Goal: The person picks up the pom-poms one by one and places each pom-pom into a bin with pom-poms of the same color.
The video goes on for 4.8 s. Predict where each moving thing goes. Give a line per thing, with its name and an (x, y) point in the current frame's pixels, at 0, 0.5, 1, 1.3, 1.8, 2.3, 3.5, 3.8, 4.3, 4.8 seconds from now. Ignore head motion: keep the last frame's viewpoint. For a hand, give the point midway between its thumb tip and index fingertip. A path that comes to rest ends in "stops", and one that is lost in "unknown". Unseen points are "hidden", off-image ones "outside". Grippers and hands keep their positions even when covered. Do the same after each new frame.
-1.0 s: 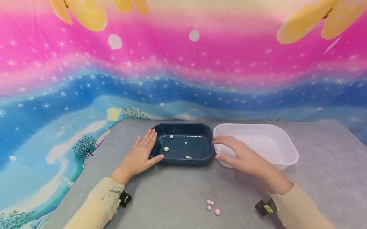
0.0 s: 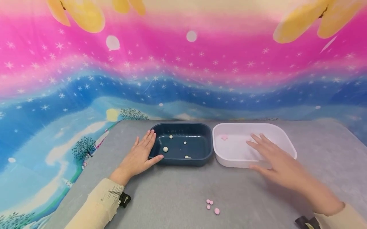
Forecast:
right hand: (250, 154) (266, 152) (274, 151) (280, 150) (286, 149) (286, 148) unknown

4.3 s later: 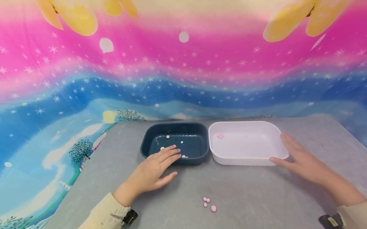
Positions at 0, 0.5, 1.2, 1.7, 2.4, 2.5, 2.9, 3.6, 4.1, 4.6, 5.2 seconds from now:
small pink pom-pom: (205, 199) (205, 199) (205, 199) (205, 199) (205, 199) (205, 199) (204, 199) (199, 196) (200, 192) (206, 186) (208, 174)
left hand: (181, 165) (192, 176) (203, 192) (207, 197) (208, 202) (208, 202) (205, 201) (200, 198) (202, 194) (207, 188) (211, 175)

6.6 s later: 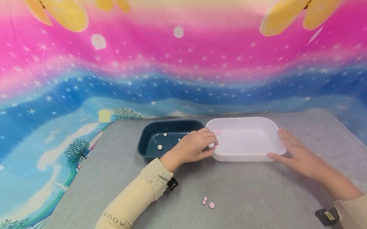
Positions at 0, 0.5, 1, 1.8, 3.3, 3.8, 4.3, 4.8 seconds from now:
small pink pom-pom: (214, 146) (215, 143) hidden hidden (258, 151) stops
left hand: (218, 147) (219, 143) (220, 141) (216, 141) (211, 155) (212, 168) (213, 179) (215, 186)

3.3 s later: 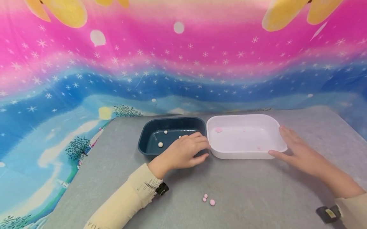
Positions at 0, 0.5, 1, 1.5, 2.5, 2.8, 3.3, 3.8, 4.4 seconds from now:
left hand: (211, 153) (212, 166) (214, 177) (216, 184) (218, 200) (216, 203) stops

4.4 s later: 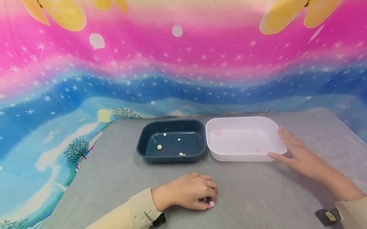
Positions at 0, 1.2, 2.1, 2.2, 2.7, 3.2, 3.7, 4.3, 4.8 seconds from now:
large pink pom-pom: (212, 204) (211, 194) (210, 180) (210, 177) (213, 168) (215, 155) (218, 146) (214, 139) (214, 138)
left hand: (213, 206) (212, 197) (212, 182) (212, 179) (215, 169) (217, 156) (220, 148) (217, 141) (217, 139)

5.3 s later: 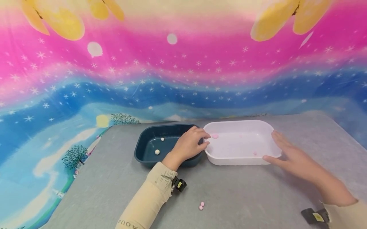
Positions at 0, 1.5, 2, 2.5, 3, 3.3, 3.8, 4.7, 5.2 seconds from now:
left hand: (212, 141) (200, 157) (203, 169) (204, 181) (207, 194) (207, 199) (208, 205) (203, 209) (203, 206)

